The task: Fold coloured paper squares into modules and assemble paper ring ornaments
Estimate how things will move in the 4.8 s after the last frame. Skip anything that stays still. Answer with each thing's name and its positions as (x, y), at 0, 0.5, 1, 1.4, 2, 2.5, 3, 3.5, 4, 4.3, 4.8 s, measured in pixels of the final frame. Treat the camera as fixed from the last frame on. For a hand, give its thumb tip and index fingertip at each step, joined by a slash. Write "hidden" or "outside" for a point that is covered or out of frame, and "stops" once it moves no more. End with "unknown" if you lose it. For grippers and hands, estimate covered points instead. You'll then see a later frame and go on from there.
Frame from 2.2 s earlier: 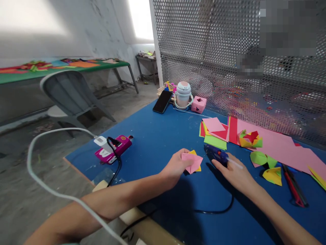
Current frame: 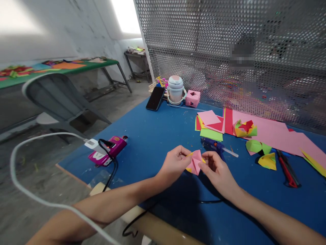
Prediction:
blue hot glue gun: (213, 145) (213, 145) (213, 145) (213, 145) (214, 147) (212, 161) (213, 162) (212, 162) (211, 163) (218, 154) (215, 147)
pink and yellow paper module: (196, 163) (195, 170) (196, 169) (196, 170) (191, 158) (190, 158) (191, 158) (190, 158) (190, 159) (190, 156) (192, 160)
left hand: (193, 156)/(190, 158) (196, 162)/(191, 163) (199, 161)/(200, 163) (200, 161)/(202, 163) (192, 152)/(192, 153) (191, 151)/(192, 154) (191, 151)/(192, 155) (192, 150)/(192, 154) (191, 152)/(192, 155) (189, 150)/(190, 151) (192, 154)/(190, 156)
right hand: (200, 163)/(201, 158) (201, 164)/(198, 163) (201, 161)/(199, 167) (201, 162)/(199, 167) (213, 153)/(213, 153) (208, 167)/(212, 171) (209, 166)/(212, 171) (210, 166)/(212, 170) (209, 167)/(212, 171) (212, 159)/(216, 164) (219, 167)/(232, 176)

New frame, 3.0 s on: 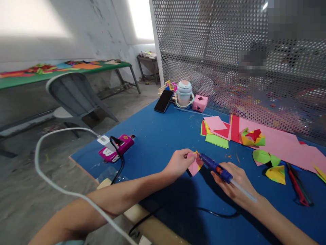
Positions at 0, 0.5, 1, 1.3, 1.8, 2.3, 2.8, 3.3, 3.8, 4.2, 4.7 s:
blue hot glue gun: (218, 169) (217, 169) (216, 170) (224, 161) (221, 154) stops
pink and yellow paper module: (195, 163) (194, 163) (194, 164) (194, 160) (196, 165) (201, 177) (204, 178) (203, 179) (204, 183) (202, 182) (203, 185)
left hand: (196, 156)/(197, 160) (197, 155)/(197, 159) (196, 157)/(197, 160) (194, 154)/(194, 156) (197, 159)/(195, 161) (204, 167)/(202, 171) (203, 167)/(203, 169) (202, 169)/(203, 171) (203, 172)/(203, 174) (200, 170)/(201, 173) (202, 172)/(203, 176)
right hand: (214, 173)/(217, 178) (214, 173)/(217, 177) (214, 174)/(216, 178) (217, 166)/(221, 172) (224, 175)/(237, 186) (207, 169)/(210, 170) (208, 170)/(207, 169) (209, 173)/(207, 175) (205, 172)/(207, 175) (209, 170)/(205, 173) (206, 170)/(208, 170)

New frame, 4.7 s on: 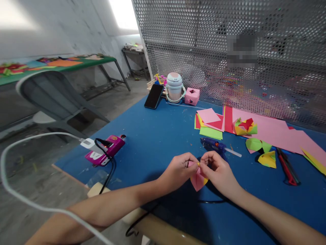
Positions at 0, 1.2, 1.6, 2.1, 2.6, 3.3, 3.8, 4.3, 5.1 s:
pink and yellow paper module: (199, 178) (192, 159) (193, 161) (200, 173) (207, 180) (201, 177) (203, 181) (203, 182) (217, 186)
left hand: (197, 166)/(198, 168) (186, 151)/(186, 154) (187, 152)/(187, 155) (196, 163)/(194, 165) (204, 171)/(210, 173) (201, 167)/(195, 175) (203, 169)/(198, 177) (202, 173)/(196, 176) (204, 193)/(208, 170)
right hand: (200, 163)/(203, 162) (207, 174)/(201, 173) (205, 173)/(201, 179) (209, 170)/(210, 167) (208, 168)/(206, 173) (203, 173)/(199, 169) (204, 170)/(203, 178) (207, 167)/(203, 176) (219, 176)/(220, 185)

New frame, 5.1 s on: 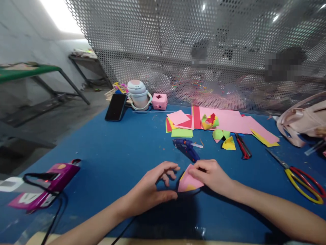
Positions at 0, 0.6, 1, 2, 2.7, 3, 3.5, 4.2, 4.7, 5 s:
blue hot glue gun: (184, 146) (184, 146) (187, 146) hidden (139, 126) stops
pink and yellow paper module: (190, 180) (235, 153) (233, 150) (233, 150) (233, 150) (233, 150) (235, 154) (229, 159) (235, 159) (236, 158)
green and yellow paper module: (229, 144) (229, 144) (229, 144) (229, 144) (229, 144) (229, 144) (224, 146) (212, 155) (218, 164) (216, 165)
left hand: (176, 191)/(178, 168) (178, 176)/(179, 183) (185, 192)/(182, 195) (93, 174)/(100, 176) (197, 157)/(196, 160) (222, 147)/(222, 144) (217, 142)/(219, 145) (206, 160)/(208, 163) (213, 175)/(224, 155) (213, 173)/(222, 169)
right hand: (189, 170)/(192, 178) (239, 165)/(235, 159) (196, 157)/(195, 152) unknown

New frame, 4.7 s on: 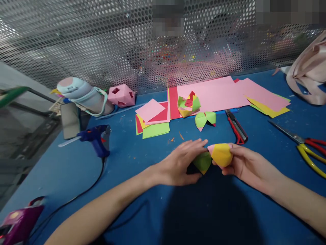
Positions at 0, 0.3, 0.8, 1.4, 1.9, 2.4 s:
pink and yellow paper module: (221, 154) (223, 153) (217, 163) stops
green and yellow paper module: (202, 162) (202, 161) (194, 160) (196, 162) stops
left hand: (199, 176)/(209, 149) (199, 173)/(210, 164) (198, 165)/(200, 152) (199, 177)/(203, 154) (194, 177)/(203, 157) (197, 175)/(204, 159)
right hand: (227, 149)/(219, 148) (229, 146)/(219, 147) (220, 158)/(215, 159) (218, 160)/(218, 164) (217, 162)/(217, 166) (217, 163)/(215, 164)

